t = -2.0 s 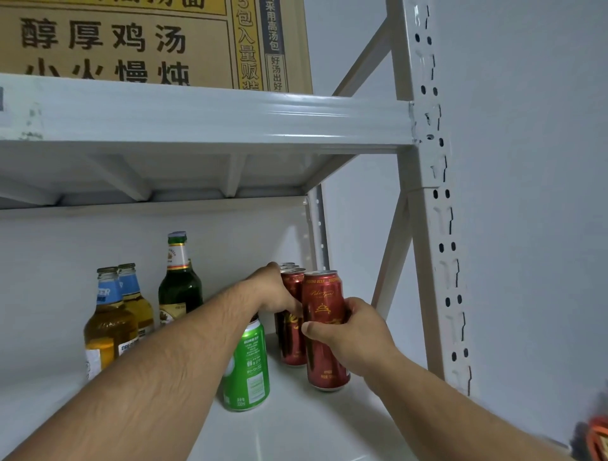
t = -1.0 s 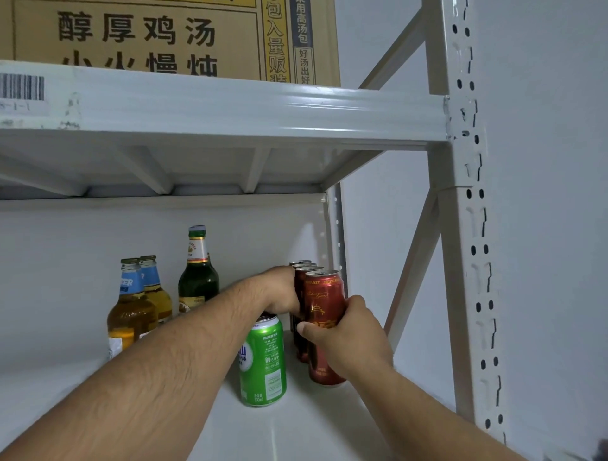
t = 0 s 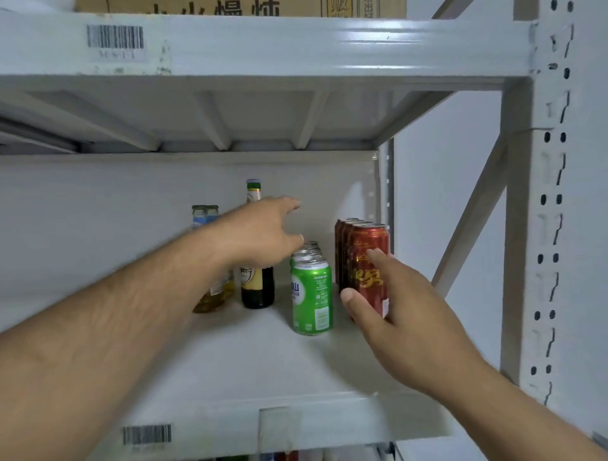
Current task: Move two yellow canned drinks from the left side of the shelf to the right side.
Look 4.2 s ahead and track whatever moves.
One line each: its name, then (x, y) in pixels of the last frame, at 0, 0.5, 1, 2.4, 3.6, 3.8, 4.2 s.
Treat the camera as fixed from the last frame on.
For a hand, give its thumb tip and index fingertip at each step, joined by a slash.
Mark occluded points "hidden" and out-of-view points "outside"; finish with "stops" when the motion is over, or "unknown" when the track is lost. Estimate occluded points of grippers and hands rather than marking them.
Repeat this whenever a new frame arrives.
left hand: (304, 233)/(301, 192) (46, 347)/(44, 286) outside outside outside outside outside
right hand: (344, 287)/(363, 239) (51, 343)/(96, 277) outside outside outside outside outside

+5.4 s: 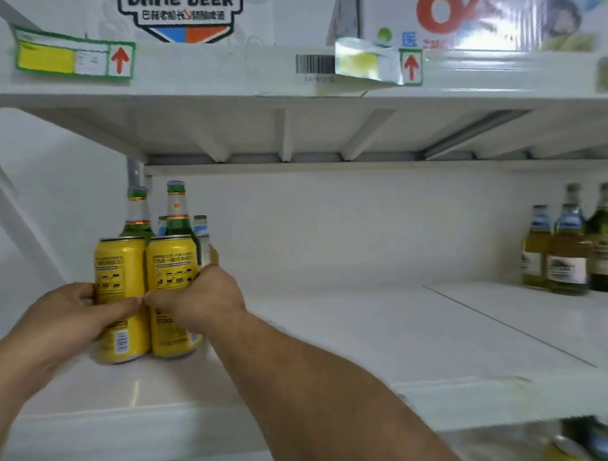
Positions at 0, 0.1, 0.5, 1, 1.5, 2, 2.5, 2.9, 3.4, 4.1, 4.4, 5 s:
tall yellow can: (122, 299) (135, 288) (285, 268) (491, 263) (574, 249) (574, 240) (591, 226) (562, 231) (533, 245) (526, 251) stops
tall yellow can: (174, 296) (189, 285) (342, 262) (544, 265) outside outside outside (586, 250) (558, 259) (545, 262) (542, 261) (535, 259)
left hand: (141, 306)/(120, 302) (152, 294)/(130, 285) (309, 279)/(287, 261) (497, 274)/(465, 260) (585, 258)/(539, 243) (579, 246)/(541, 233) (581, 233)/(550, 225) (548, 240)/(529, 233) (525, 257)/(511, 249) (514, 275)/(502, 260) (505, 274)/(495, 260) (506, 275)/(495, 262)
right hand: (140, 292)/(173, 283) (157, 284)/(192, 277) (325, 262)/(345, 260) (540, 263)/(544, 261) outside outside outside (584, 245)/(582, 244) (551, 252)/(553, 253) (555, 275)/(552, 268) (549, 274)/(549, 266) (548, 274)/(548, 270)

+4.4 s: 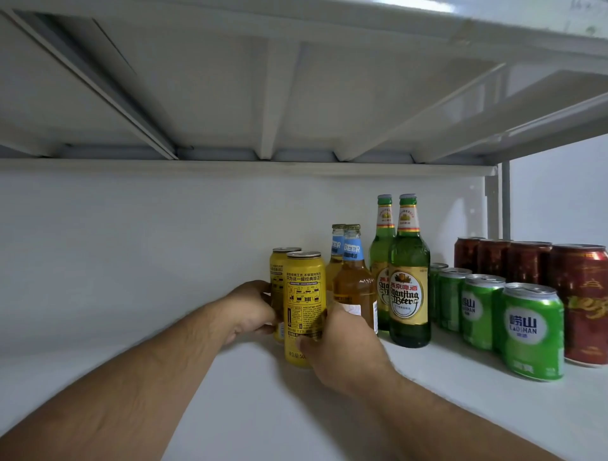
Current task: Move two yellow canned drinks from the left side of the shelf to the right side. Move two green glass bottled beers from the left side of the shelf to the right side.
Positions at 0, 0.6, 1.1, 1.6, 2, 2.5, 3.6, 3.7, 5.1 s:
tall yellow can: (305, 308) (297, 306) (295, 304) (293, 295) stops
left hand: (280, 323)/(283, 299) (285, 324)/(286, 301) (282, 326)/(288, 310) (249, 334)/(238, 294) (156, 357)/(148, 300) outside unknown
right hand: (296, 333)/(314, 315) (300, 331)/(311, 323) (298, 338)/(310, 326) (302, 349)/(312, 340) (183, 394)/(221, 342) outside unknown

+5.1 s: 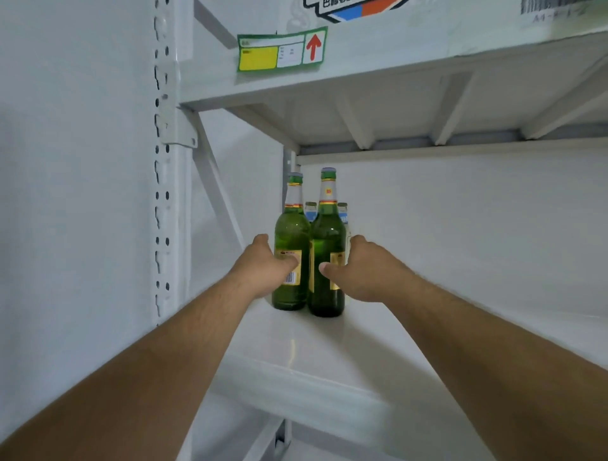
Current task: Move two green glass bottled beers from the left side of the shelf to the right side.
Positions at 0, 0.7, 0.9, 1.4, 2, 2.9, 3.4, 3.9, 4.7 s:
green glass beer bottle: (292, 252) (289, 248) (292, 249) (369, 255) outside outside hidden hidden outside
green glass beer bottle: (327, 252) (327, 250) (341, 244) (441, 246) outside outside hidden hidden outside
left hand: (294, 254)/(266, 238) (309, 256)/(294, 250) (312, 257)/(298, 249) (396, 263)/(379, 252) outside outside unknown
right hand: (324, 263)/(348, 252) (308, 251)/(329, 258) (321, 239)/(345, 251) (415, 243)/(445, 251) outside outside unknown

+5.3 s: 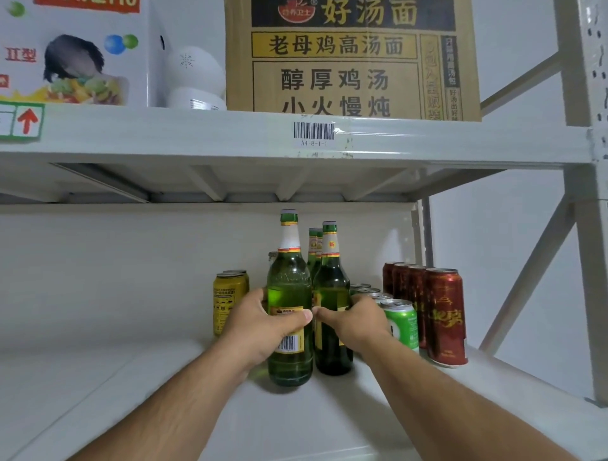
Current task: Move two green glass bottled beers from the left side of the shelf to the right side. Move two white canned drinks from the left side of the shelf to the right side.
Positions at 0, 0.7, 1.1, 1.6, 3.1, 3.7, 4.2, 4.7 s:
green glass beer bottle: (290, 306) (301, 315) (308, 314) (331, 314) stops
green glass beer bottle: (333, 304) (331, 302) (334, 301) hidden (314, 302) stops
left hand: (312, 313)/(295, 299) (323, 321)/(305, 306) (329, 322)/(311, 307) (347, 322)/(334, 309) (90, 395)/(73, 337) outside outside outside
right hand: (312, 308)/(332, 312) (311, 307)/(329, 307) (338, 297)/(348, 301) (349, 308)/(333, 319) (91, 394)/(126, 354) outside outside outside

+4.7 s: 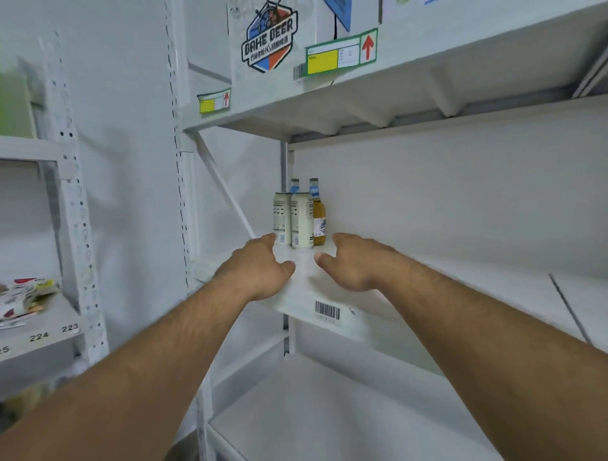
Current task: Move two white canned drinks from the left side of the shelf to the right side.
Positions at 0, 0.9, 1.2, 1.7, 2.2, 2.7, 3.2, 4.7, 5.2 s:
tall white can: (282, 219) (282, 219) (282, 219) (280, 219) (286, 215) (357, 215) (451, 234) outside outside
tall white can: (302, 221) (302, 221) (302, 221) (301, 222) (316, 217) (413, 214) (534, 231) outside outside
left hand: (294, 258)/(274, 227) (279, 233)/(271, 215) (278, 226)/(271, 212) (284, 221)/(283, 212) (292, 216)/(290, 210) (365, 219)/(361, 212) (468, 238)/(459, 227) outside outside
right hand: (317, 250)/(333, 235) (289, 231)/(306, 222) (293, 228)/(311, 220) (285, 217)/(291, 212) (294, 210)/(311, 210) (380, 203)/(405, 204) (494, 217)/(525, 215) outside outside

